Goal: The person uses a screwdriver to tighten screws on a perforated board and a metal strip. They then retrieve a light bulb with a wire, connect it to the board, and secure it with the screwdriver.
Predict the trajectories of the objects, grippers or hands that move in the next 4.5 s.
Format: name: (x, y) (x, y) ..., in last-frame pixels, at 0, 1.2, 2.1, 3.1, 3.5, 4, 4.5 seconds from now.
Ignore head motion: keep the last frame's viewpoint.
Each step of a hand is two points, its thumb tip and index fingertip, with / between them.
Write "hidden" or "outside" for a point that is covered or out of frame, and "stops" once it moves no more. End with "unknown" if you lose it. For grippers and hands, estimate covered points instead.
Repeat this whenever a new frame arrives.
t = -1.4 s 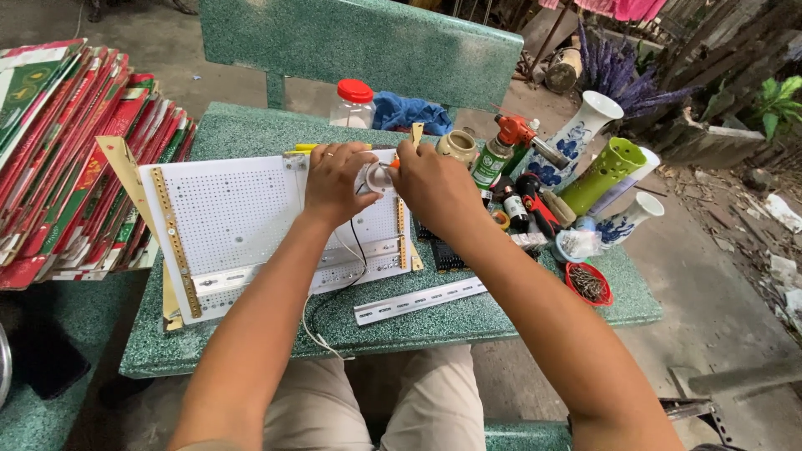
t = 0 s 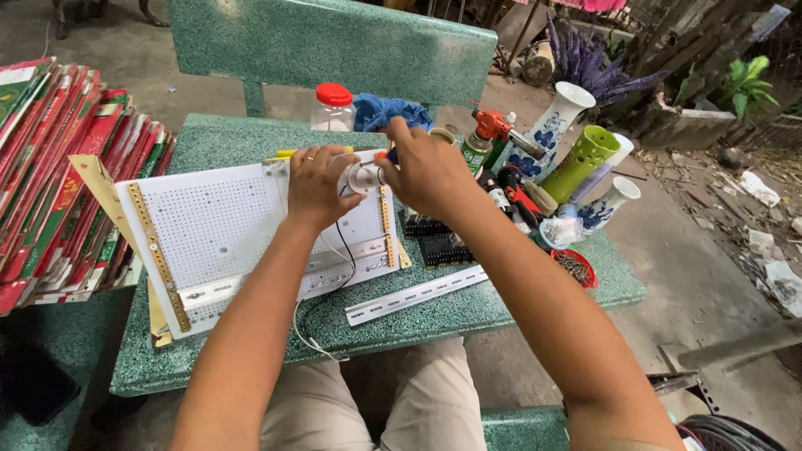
orange and blue screwdriver: (391, 157) (386, 172) (381, 178) (400, 266) (447, 345) (470, 387) (461, 366)
white light bulb with socket and wires: (365, 177) (367, 183) (364, 183) (387, 245) (406, 303) (466, 366) (444, 325)
left hand: (359, 196)/(355, 162) (360, 200)/(361, 168) (362, 200)/(360, 168) (372, 260)/(353, 232) (377, 334)/(357, 305) (413, 394)/(395, 365) (383, 327)/(409, 308)
right hand: (381, 164)/(394, 142) (390, 175)/(399, 168) (393, 183)/(393, 177) (404, 285)/(404, 267) (458, 357)/(463, 345) (481, 411)/(489, 388) (470, 388)/(478, 372)

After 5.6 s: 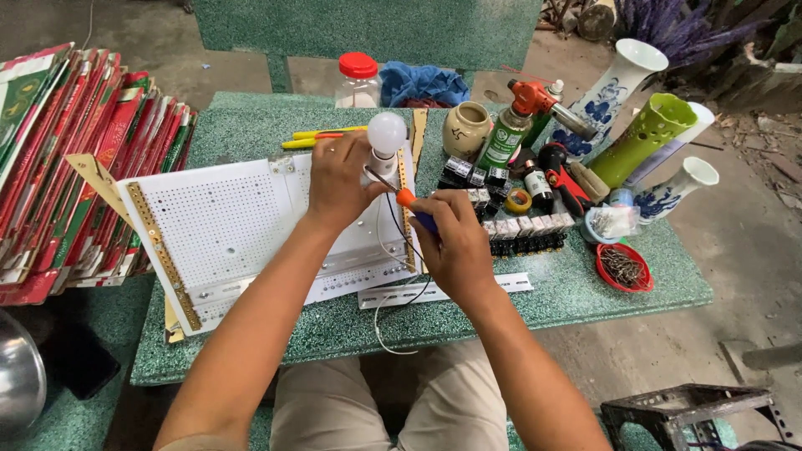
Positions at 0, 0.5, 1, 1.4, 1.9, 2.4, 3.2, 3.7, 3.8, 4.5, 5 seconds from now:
orange and blue screwdriver: (409, 200) (399, 184) (377, 172) (373, 174) (370, 170) stops
right hand: (416, 215)/(417, 203) (411, 198)/(407, 183) (390, 183)/(386, 174) (391, 189)/(389, 175) (384, 176)/(378, 165) (373, 177)/(368, 168) (366, 179)/(386, 168) (362, 186)/(377, 162) (374, 189)/(387, 175) (365, 186)/(385, 169) (364, 184)/(391, 173)

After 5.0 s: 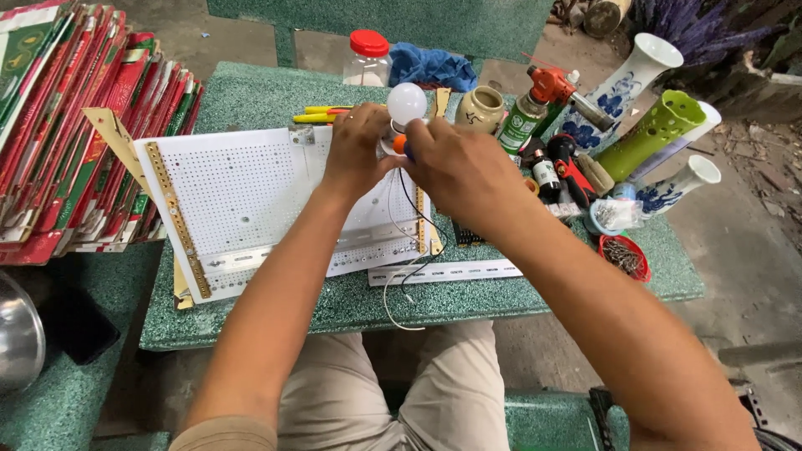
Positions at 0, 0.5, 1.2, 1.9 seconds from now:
left hand: (405, 160)/(394, 126) (403, 161)/(394, 129) (404, 164)/(396, 127) (390, 154)/(395, 125)
right hand: (398, 158)/(423, 150) (405, 147)/(447, 153) (414, 166)/(424, 148) (403, 158)/(426, 149)

